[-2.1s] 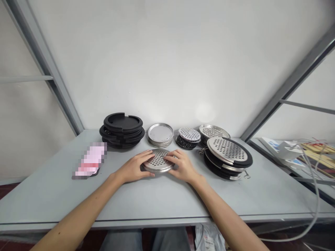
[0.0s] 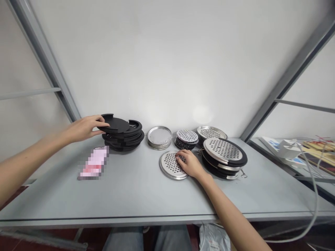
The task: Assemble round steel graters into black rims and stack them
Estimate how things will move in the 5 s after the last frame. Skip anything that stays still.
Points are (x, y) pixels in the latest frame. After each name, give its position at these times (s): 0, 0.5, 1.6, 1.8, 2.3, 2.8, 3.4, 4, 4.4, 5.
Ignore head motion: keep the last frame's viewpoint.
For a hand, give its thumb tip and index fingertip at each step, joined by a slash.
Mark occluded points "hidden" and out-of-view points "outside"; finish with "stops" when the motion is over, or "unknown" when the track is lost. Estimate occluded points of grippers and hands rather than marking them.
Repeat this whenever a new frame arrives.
round steel perforated grater: (174, 164) (174, 164) (170, 159) (166, 161) (163, 163) (162, 165) (159, 167) (159, 166) (159, 166) (159, 164)
black round rim holder: (113, 124) (121, 137) (152, 163) (153, 164) (153, 164) (154, 167) (157, 169) (157, 168) (157, 168) (157, 166)
left hand: (107, 130)/(108, 127) (103, 151)/(113, 145) (149, 176)/(153, 162) (150, 178)/(151, 152) (146, 179)/(147, 147) (147, 183)/(152, 160) (152, 186)/(153, 152) (147, 184)/(149, 152) (148, 183)/(151, 155) (149, 177)/(150, 155)
right hand: (178, 157)/(175, 157) (172, 181)/(168, 159) (170, 174)/(162, 166) (167, 179)/(158, 171) (172, 164)/(170, 155) (171, 180)/(168, 156) unknown

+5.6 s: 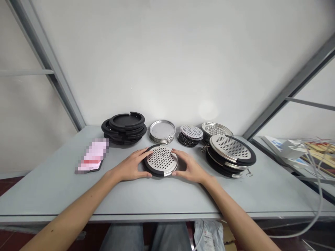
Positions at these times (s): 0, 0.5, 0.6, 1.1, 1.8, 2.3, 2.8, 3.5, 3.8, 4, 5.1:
round steel perforated grater: (162, 160) (162, 156) (163, 156) (164, 157) (209, 146) (245, 137) (237, 140) stops
black round rim holder: (160, 162) (160, 158) (161, 159) (162, 160) (243, 123) (244, 140) (234, 143) stops
left hand: (151, 177)/(153, 151) (154, 167)/(156, 152) (154, 167)/(156, 152) (150, 165)/(157, 153) (144, 155)/(147, 146) (144, 155)/(148, 154) (145, 156)/(149, 157) (146, 157)/(148, 158) (147, 158)/(150, 158) (147, 158)/(150, 158) (154, 152)/(157, 147)
right hand: (173, 176)/(171, 151) (173, 167)/(170, 151) (172, 170)/(170, 152) (171, 173)/(168, 155) (254, 132)/(260, 117) (249, 147)/(247, 137) (234, 157)/(231, 146) (177, 152)/(170, 152) (176, 147)/(171, 143) (175, 147)/(171, 141) (168, 142)/(165, 137)

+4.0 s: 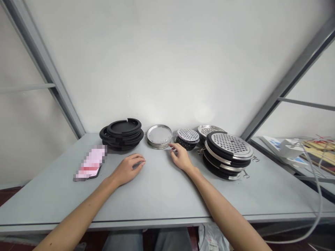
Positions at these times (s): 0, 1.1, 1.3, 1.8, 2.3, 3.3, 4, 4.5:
shallow round steel tray: (159, 134) (159, 134) (160, 135) (157, 140) (163, 158) (162, 162) (161, 163) (158, 166)
thin perforated steel disc: (188, 135) (188, 135) (188, 135) (188, 135) (187, 135) (187, 134) (185, 132) (163, 152)
left hand: (143, 163)/(146, 162) (150, 157)/(153, 152) (149, 155)/(152, 151) (152, 151)/(147, 135) (155, 170)/(161, 169) (157, 175)/(157, 172) (157, 176)/(157, 173) (145, 153)/(146, 153)
right hand: (172, 151)/(167, 146) (164, 146)/(162, 141) (164, 144)/(162, 144) (165, 144)/(163, 143) (183, 137)/(181, 134) (185, 138)/(183, 135) (181, 138)/(179, 136) (169, 160)/(169, 159)

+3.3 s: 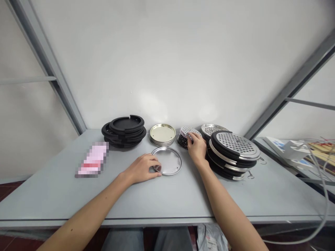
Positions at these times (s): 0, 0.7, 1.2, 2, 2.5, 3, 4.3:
thin perforated steel disc: (191, 133) (189, 130) (167, 151) (164, 162) stops
left hand: (160, 174)/(160, 171) (161, 174)/(160, 171) (148, 151)/(149, 151) (154, 162)/(155, 158) (154, 165)/(156, 161) (152, 162)/(155, 163) (153, 165)/(155, 163)
right hand: (188, 137)/(187, 134) (185, 136)/(183, 134) (173, 159)/(173, 158) (169, 174)/(168, 169) (172, 175)/(166, 166) (170, 175)/(164, 162) (163, 174)/(164, 156)

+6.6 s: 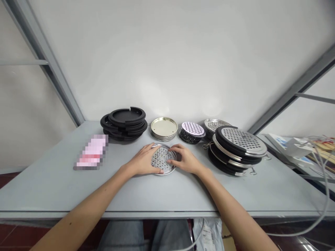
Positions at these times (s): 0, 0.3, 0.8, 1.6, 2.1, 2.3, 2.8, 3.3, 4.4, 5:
shallow round steel tray: (162, 160) (162, 160) (163, 167) (159, 171) stops
thin perforated steel disc: (162, 159) (162, 159) (163, 167) (159, 170) stops
left hand: (163, 173)/(161, 146) (163, 169)/(160, 146) (158, 162)/(161, 150) (154, 154)/(153, 152) (160, 173)/(162, 163) (161, 175)/(163, 164) (163, 176)/(162, 168) (165, 177)/(162, 168) (164, 177)/(161, 169) (163, 178)/(159, 171)
right hand: (168, 162)/(167, 151) (168, 162)/(167, 152) (172, 162)/(170, 150) (170, 158)/(167, 157) (170, 159)/(166, 157) (170, 158)/(166, 156) (169, 159)/(163, 155) (168, 162)/(162, 158) (167, 157)/(162, 157) (167, 154)/(163, 159)

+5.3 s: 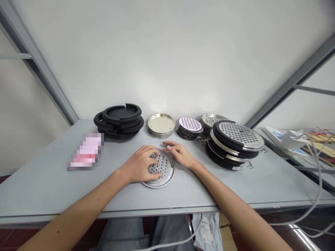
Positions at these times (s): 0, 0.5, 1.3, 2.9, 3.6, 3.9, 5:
shallow round steel tray: (157, 169) (156, 167) (158, 160) (157, 153) (157, 156) stops
thin perforated steel disc: (158, 168) (156, 166) (158, 159) (157, 153) (158, 158) (158, 158) hidden
round steel perforated grater lid: (215, 120) (215, 120) (215, 120) (228, 97) (161, 134) (164, 142) (159, 149)
left hand: (161, 175)/(158, 167) (154, 155)/(152, 157) (156, 178)/(158, 146) (155, 162)/(155, 144) (155, 155)/(142, 125) (156, 157)/(151, 131) (151, 164)/(149, 144)
right hand: (167, 147)/(162, 153) (172, 144)/(172, 144) (175, 141)/(175, 142) (220, 94)/(222, 99) (178, 133)/(176, 133) (182, 133)/(176, 128) (170, 163)/(166, 138)

